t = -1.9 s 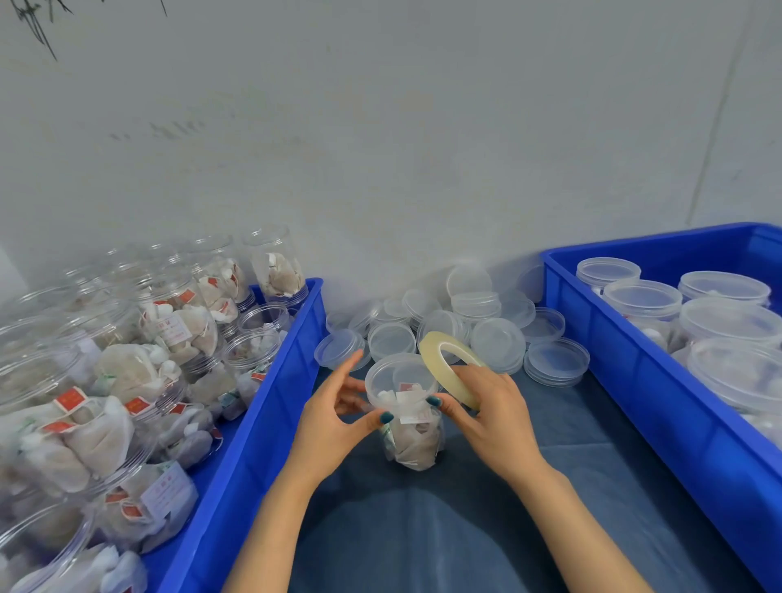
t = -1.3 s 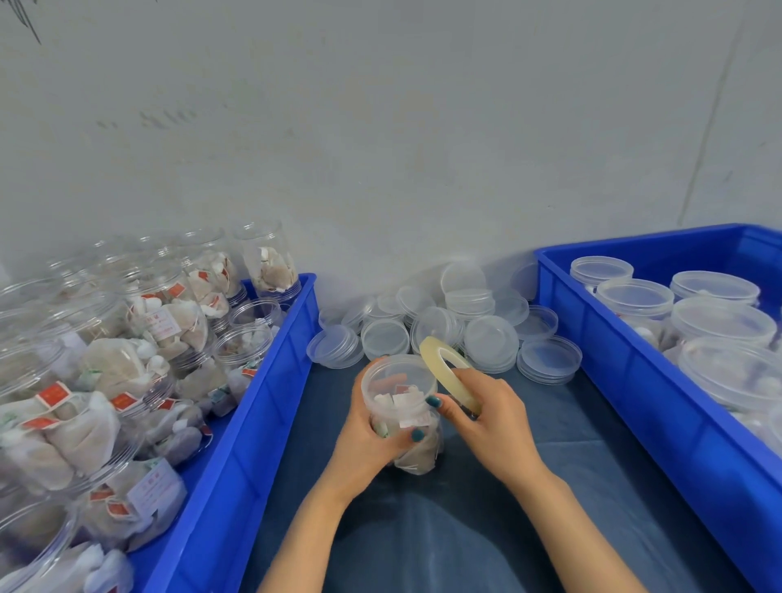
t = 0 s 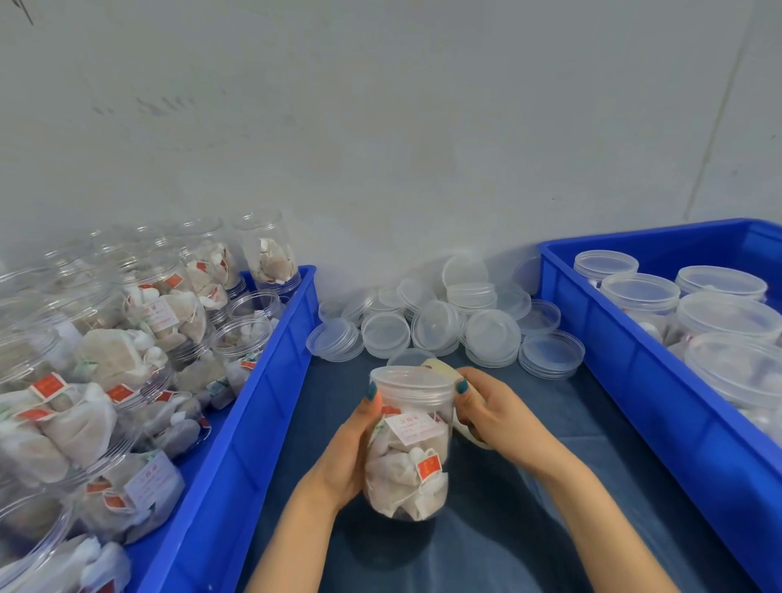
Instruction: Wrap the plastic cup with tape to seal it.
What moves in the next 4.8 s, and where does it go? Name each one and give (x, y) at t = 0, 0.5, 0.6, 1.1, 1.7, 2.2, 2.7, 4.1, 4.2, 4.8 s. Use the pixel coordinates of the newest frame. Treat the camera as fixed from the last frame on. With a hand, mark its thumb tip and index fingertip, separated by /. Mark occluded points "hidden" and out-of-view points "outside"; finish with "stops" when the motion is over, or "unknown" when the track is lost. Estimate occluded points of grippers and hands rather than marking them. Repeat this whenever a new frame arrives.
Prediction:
clear plastic cup of tea bags: (409, 443) (408, 419) (407, 422) (398, 429) (411, 455) (413, 427) (419, 419) (433, 420) (434, 421) (447, 427)
roll of clear yellowish tape: (462, 402) (459, 375) (458, 376) (475, 380) (490, 388) (477, 389) (469, 377) (479, 337) (480, 337) (483, 372)
left hand: (394, 395)/(429, 393) (398, 375)/(391, 344) (430, 399)/(391, 346) (416, 402)/(399, 364) (400, 416)/(423, 390) (435, 417)/(411, 347) (476, 409)/(420, 349) (470, 395)/(435, 355) (471, 399)/(435, 357) (502, 424)/(461, 354)
right hand: (453, 374)/(442, 394) (425, 387)/(448, 403) (428, 385)/(456, 406) (457, 377)/(483, 399) (450, 386)/(469, 392) (451, 399)/(466, 402) (461, 377)/(466, 383) (457, 331)/(479, 370) (454, 330)/(480, 367) (471, 371)/(485, 396)

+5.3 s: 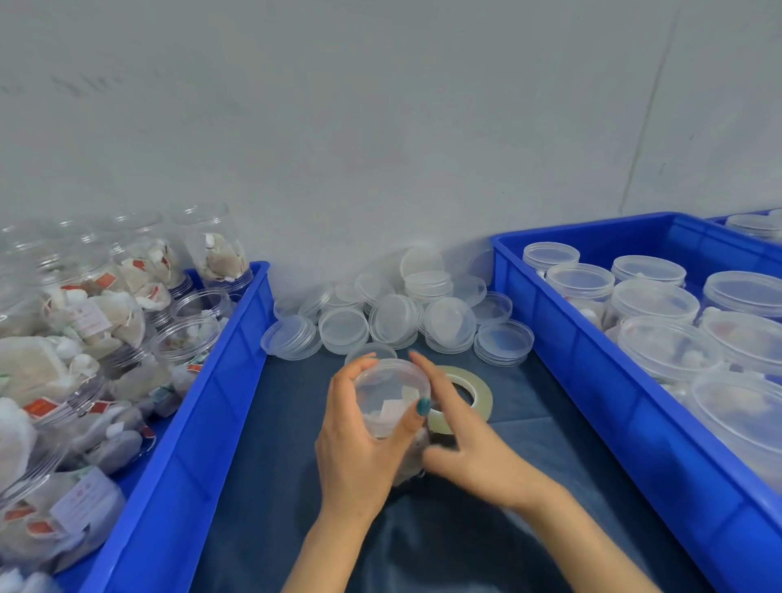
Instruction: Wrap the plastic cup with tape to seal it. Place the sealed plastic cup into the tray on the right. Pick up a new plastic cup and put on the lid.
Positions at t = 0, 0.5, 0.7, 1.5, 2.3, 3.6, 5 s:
clear plastic cup of tea bags: (395, 422) (557, 245) (597, 253) (627, 262) (638, 330) (626, 332) (626, 332)
roll of clear yellowish tape: (457, 400) (496, 331) (537, 360) (446, 416) (450, 439) stops
clear plastic cup of tea bags: (191, 356) (191, 356) (191, 356) (191, 356) (191, 356) (184, 357) (345, 409)
left hand: (411, 398)/(376, 358) (337, 376)/(356, 360) (355, 378)/(372, 370) (418, 405)/(419, 402) (414, 419)/(401, 398) (204, 360)/(193, 342) (308, 343)/(308, 326)
right hand: (406, 458)/(402, 364) (529, 247)/(612, 205) (610, 216)/(636, 235) (594, 241)/(662, 205) (598, 329)/(650, 285) (291, 428)/(262, 392) (321, 429)/(356, 358)

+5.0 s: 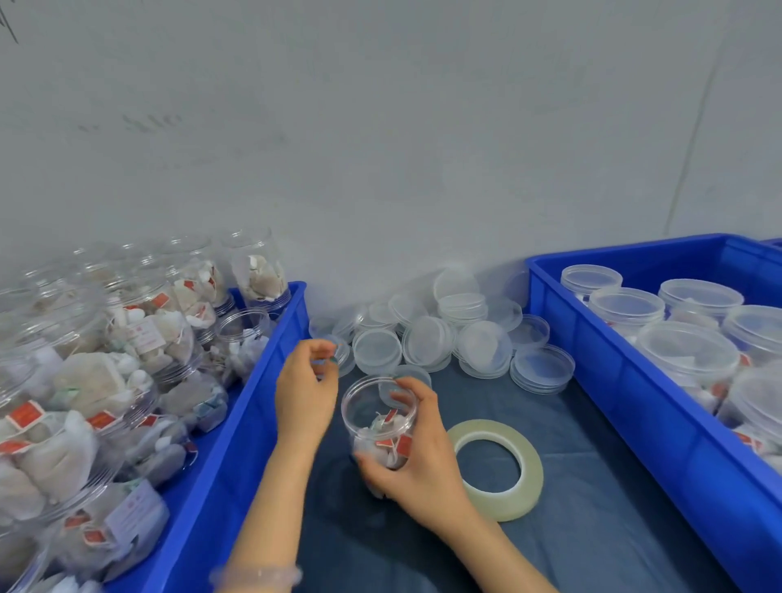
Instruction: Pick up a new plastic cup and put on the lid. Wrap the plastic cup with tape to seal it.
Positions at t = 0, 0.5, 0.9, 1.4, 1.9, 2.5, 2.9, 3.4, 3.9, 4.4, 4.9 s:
roll of clear yellowish tape: (491, 470) (491, 470) (491, 470) (491, 470) (491, 470) (491, 470) (488, 471) (489, 430) (475, 394) (473, 385) (474, 395)
clear plastic cup of tea bags: (382, 434) (383, 430) (385, 435) (390, 437) (390, 438) (417, 498) (390, 422) (392, 411) stops
round translucent plastic lid: (406, 385) (405, 388) (376, 378) (383, 395) (388, 399) (387, 418) (362, 379) (386, 381) stops
left hand: (345, 365)/(345, 348) (413, 410)/(398, 372) (393, 415)/(400, 346) (421, 396)/(358, 381) (406, 428)/(411, 361) (377, 407)/(375, 440) (379, 379)/(372, 349) (420, 391)/(382, 347) (459, 409)/(435, 378) (406, 378)/(410, 376) (344, 354)/(361, 358)
right hand: (358, 454)/(394, 383) (362, 472)/(388, 385) (362, 466)/(394, 380) (364, 472)/(388, 401) (372, 464)/(391, 400) (421, 392)/(377, 392) (447, 447)/(460, 444) (460, 446)/(484, 450) (459, 426)/(469, 420) (456, 412)/(465, 412) (454, 403)/(475, 420)

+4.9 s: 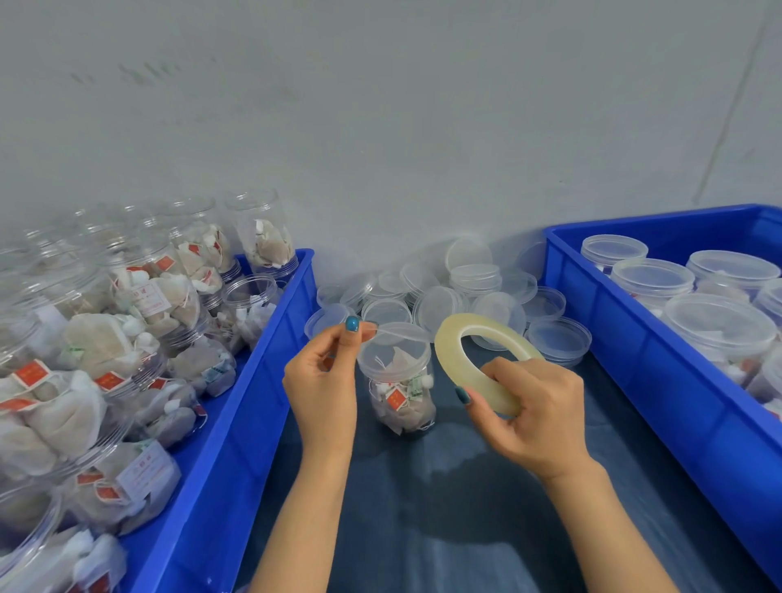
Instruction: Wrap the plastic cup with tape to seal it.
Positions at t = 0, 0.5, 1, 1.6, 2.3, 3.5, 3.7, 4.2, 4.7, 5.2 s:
roll of clear yellowish tape: (491, 363) (483, 355) (460, 420) (480, 388) (512, 339) (478, 335) (464, 339) (459, 345) (472, 364) (474, 370)
clear plastic cup of tea bags: (400, 379) (400, 379) (400, 379) (400, 379) (400, 379) (402, 377) (405, 386) (407, 384) (405, 386) (396, 429)
round translucent plastic lid: (395, 350) (395, 350) (395, 350) (395, 350) (395, 350) (397, 348) (399, 355) (401, 353) (400, 351) (398, 367)
left hand: (354, 319)/(372, 324) (454, 353)/(411, 329) (441, 405)/(414, 385) (410, 388)/(409, 381) (393, 410)/(401, 391) (375, 381)/(373, 329) (378, 381)/(373, 337) (353, 347)/(376, 340) (431, 369)/(392, 330) (402, 360)/(414, 360)
right hand: (469, 371)/(490, 390) (447, 388)/(467, 386) (461, 380)/(462, 421) (475, 392)/(494, 404) (462, 359)/(500, 363) (441, 348)/(467, 348) (437, 354)/(458, 348) (435, 353)/(450, 340) (464, 363)/(464, 365) (473, 350)/(490, 392)

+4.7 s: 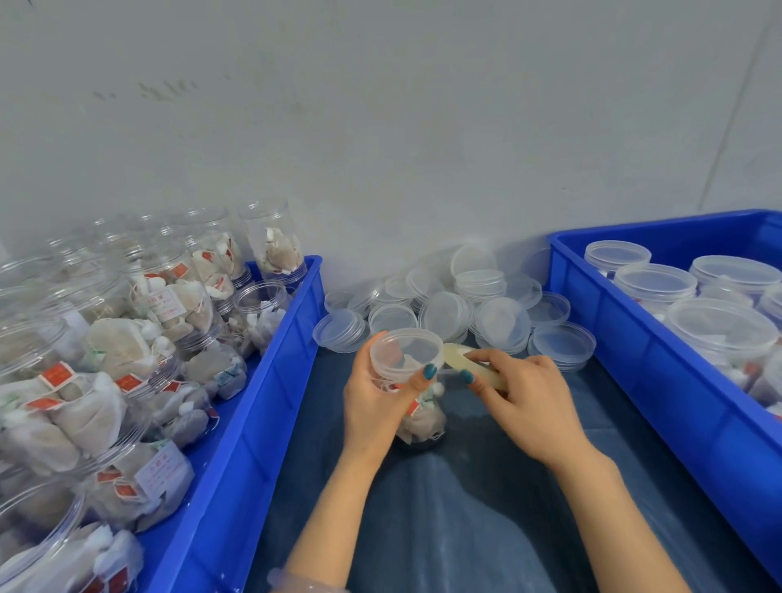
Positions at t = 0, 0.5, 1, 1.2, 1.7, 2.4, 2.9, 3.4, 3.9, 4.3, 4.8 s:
roll of clear yellowish tape: (477, 367) (479, 372) (480, 394) (479, 391) (477, 384) (477, 373) (479, 371) (482, 370) (484, 377) (486, 383) (464, 385)
clear plastic cup of tea bags: (412, 386) (403, 427) (417, 432) (418, 432) (415, 416) (409, 411) (415, 423) (387, 413) (418, 429) (422, 417) (419, 431)
round translucent plastic lid: (407, 353) (406, 368) (422, 370) (427, 375) (421, 363) (414, 357) (423, 361) (397, 358) (424, 365) (424, 368) (418, 381)
left hand: (437, 371)/(398, 334) (408, 362)/(421, 363) (402, 359)/(434, 360) (402, 359)/(416, 348) (391, 355)/(406, 356) (436, 378)/(410, 349) (425, 378)/(436, 358) (410, 382)/(406, 355) (414, 382)/(438, 351) (451, 406)/(423, 330) (484, 408)/(427, 357)
right hand: (469, 366)/(469, 369) (477, 353)/(495, 395) (469, 363)/(476, 394) (463, 376)/(446, 366) (453, 376)/(440, 356) (464, 366)/(442, 349) (454, 377)/(436, 344) (473, 368)/(453, 349) (462, 371)/(439, 344) (458, 381)/(448, 352) (447, 395)/(426, 353)

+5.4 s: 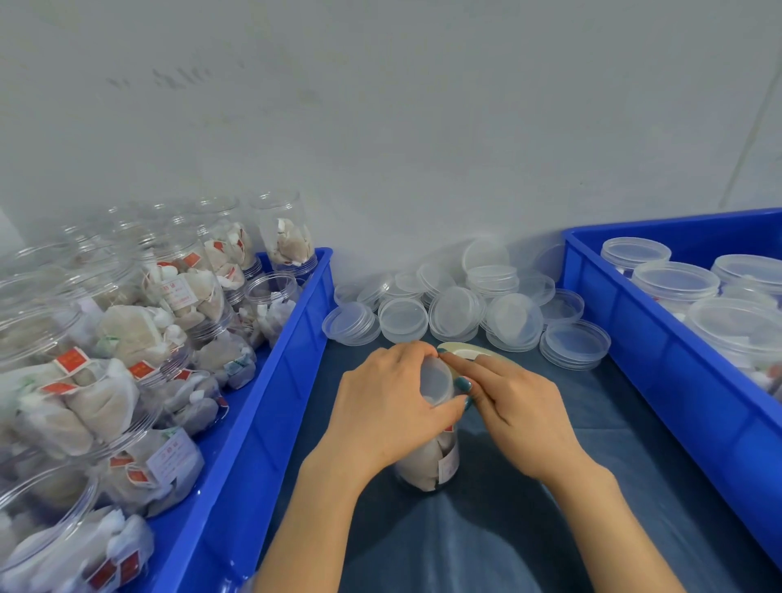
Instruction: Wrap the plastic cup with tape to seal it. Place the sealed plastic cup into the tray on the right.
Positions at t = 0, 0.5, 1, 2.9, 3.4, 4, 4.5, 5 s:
roll of clear yellowish tape: (474, 359) (503, 362) (481, 340) (483, 403) stops
clear plastic cup of tea bags: (426, 424) (428, 419) (434, 427) hidden hidden outside outside outside
round translucent plastic lid: (425, 378) (427, 371) (433, 382) hidden hidden outside outside outside
left hand: (465, 392)/(436, 347) (463, 377)/(437, 345) (466, 397)/(445, 367) (475, 428)/(497, 421) (461, 423)/(484, 415) (466, 429)/(492, 419) (415, 427)/(434, 406) (299, 330)/(282, 288)
right hand: (466, 371)/(435, 349) (465, 387)/(458, 349) (451, 361)/(441, 334) unknown

